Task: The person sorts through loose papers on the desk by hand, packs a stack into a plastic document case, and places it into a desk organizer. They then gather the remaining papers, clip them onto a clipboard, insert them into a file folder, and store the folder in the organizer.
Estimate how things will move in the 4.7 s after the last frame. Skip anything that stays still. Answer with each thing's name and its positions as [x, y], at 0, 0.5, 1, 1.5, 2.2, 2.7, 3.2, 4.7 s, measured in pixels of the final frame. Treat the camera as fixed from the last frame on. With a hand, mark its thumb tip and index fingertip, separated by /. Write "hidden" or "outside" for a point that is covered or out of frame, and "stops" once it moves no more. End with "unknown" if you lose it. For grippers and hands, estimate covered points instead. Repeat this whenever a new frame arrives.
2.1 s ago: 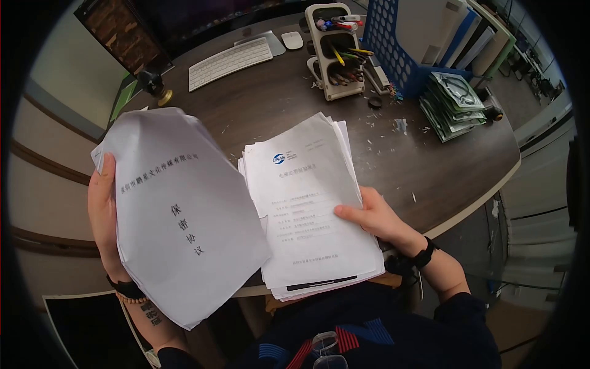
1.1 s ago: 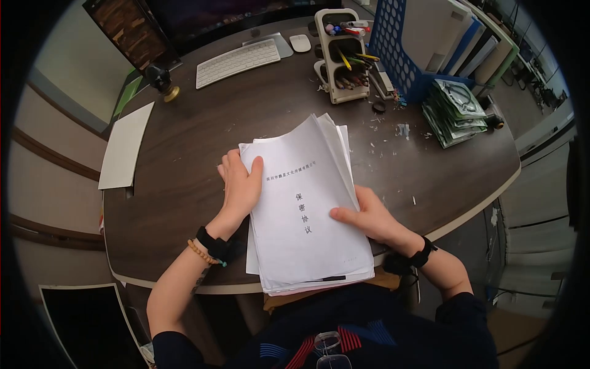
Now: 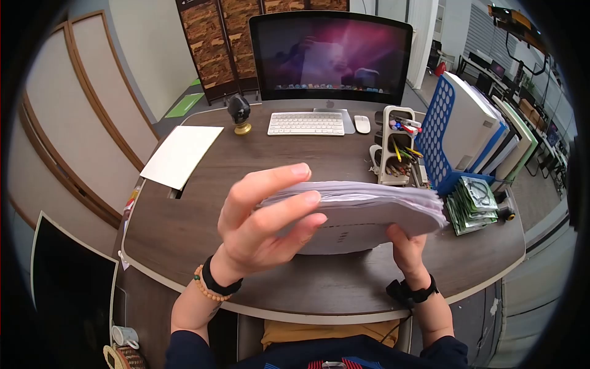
white document with Chinese title cover: [350, 229] [363, 232] [330, 245] [345, 237] [339, 256] [340, 256] [340, 256] [231, 235]
stack of white papers: [350, 212] [366, 215] [334, 231] [347, 238] [339, 256] [340, 256] [340, 256] [231, 235]
left hand: [324, 218]/[309, 192] [307, 215]/[302, 193] [297, 241]/[281, 211] [317, 242]/[317, 231] [316, 263]/[315, 252] unknown
right hand: [385, 230]/[392, 205] [385, 231]/[394, 205] [379, 240]/[380, 222] [374, 229]/[362, 212] [497, 143]/[510, 127] [492, 145]/[506, 134] [496, 141]/[504, 138] [393, 222]/[386, 216]

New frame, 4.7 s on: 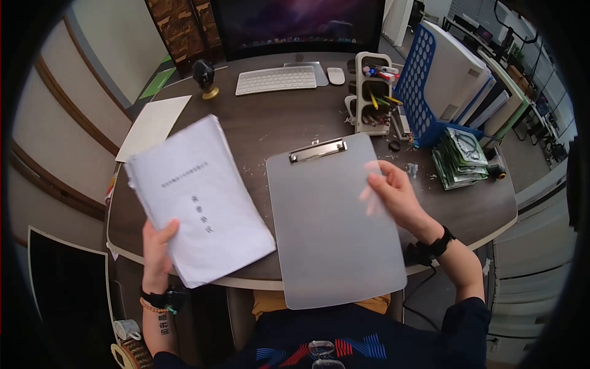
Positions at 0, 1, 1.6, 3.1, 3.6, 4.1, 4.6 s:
white document with Chinese title cover: [199, 203] [328, 228] [315, 228] hidden hidden [318, 217] [320, 243]
stack of white papers: [199, 203] [327, 214] [323, 210] [337, 229] [327, 240] [318, 217] [320, 243]
translucent clipboard: [334, 221] [287, 180] [287, 180] [287, 180] [287, 180] [299, 173] [306, 169]
left hand: [177, 222]/[173, 204] [292, 246]/[289, 217] [246, 251]/[245, 216] [286, 237]/[275, 224] [286, 237]/[276, 222] [283, 201]/[282, 192] [278, 179]/[278, 165]
right hand: [371, 174]/[364, 168] [353, 225]/[357, 205] [390, 215]/[380, 194] [386, 231]/[420, 186] [354, 233]/[349, 212] [360, 233]/[356, 220] [345, 242]/[341, 234]

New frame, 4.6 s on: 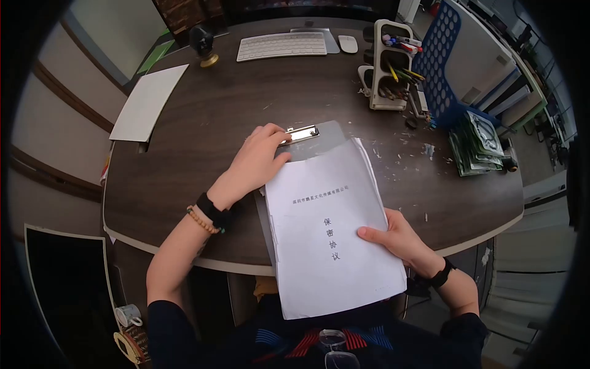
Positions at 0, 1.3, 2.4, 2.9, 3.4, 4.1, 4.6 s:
white document with Chinese title cover: [332, 229] [311, 211] [321, 195] [322, 195] [321, 194] hidden hidden
stack of white papers: [332, 229] [311, 211] [321, 195] [322, 195] [321, 194] hidden hidden
translucent clipboard: [318, 143] [260, 145] [305, 127] [299, 127] [296, 132] [302, 125] [307, 125]
left hand: [285, 154]/[286, 137] [291, 125]/[292, 123] [290, 129]/[290, 128] [290, 129]/[287, 127] [290, 132]/[286, 129] [288, 125]/[288, 125] [284, 133]/[297, 133]
right hand: [360, 230]/[355, 219] [342, 209]/[334, 200] [346, 188]/[341, 180] stops

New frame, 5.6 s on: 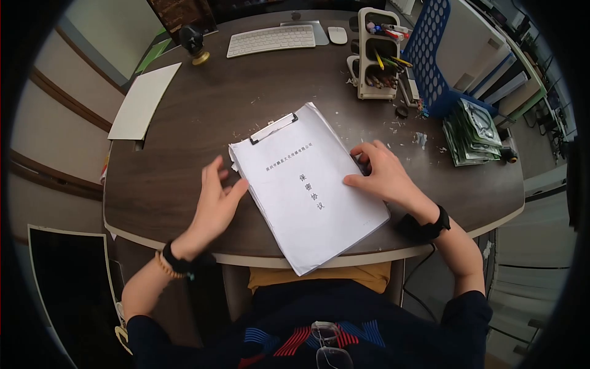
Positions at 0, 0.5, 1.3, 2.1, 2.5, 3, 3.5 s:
white document with Chinese title cover: [309, 186] [303, 196] [365, 127] hidden hidden hidden hidden
stack of white papers: [309, 186] [303, 196] [365, 127] hidden hidden hidden [535, 61]
translucent clipboard: [277, 131] [290, 130] [358, 19] hidden hidden hidden [535, 61]
left hand: [241, 183]/[223, 159] [268, 208]/[257, 191] [340, 170]/[327, 141] [359, 268]/[371, 242] [354, 268]/[370, 240] [358, 272]/[375, 242] [354, 269]/[370, 241]
right hand: [349, 181]/[358, 154] [343, 195]/[356, 179] [433, 133]/[460, 99] unknown

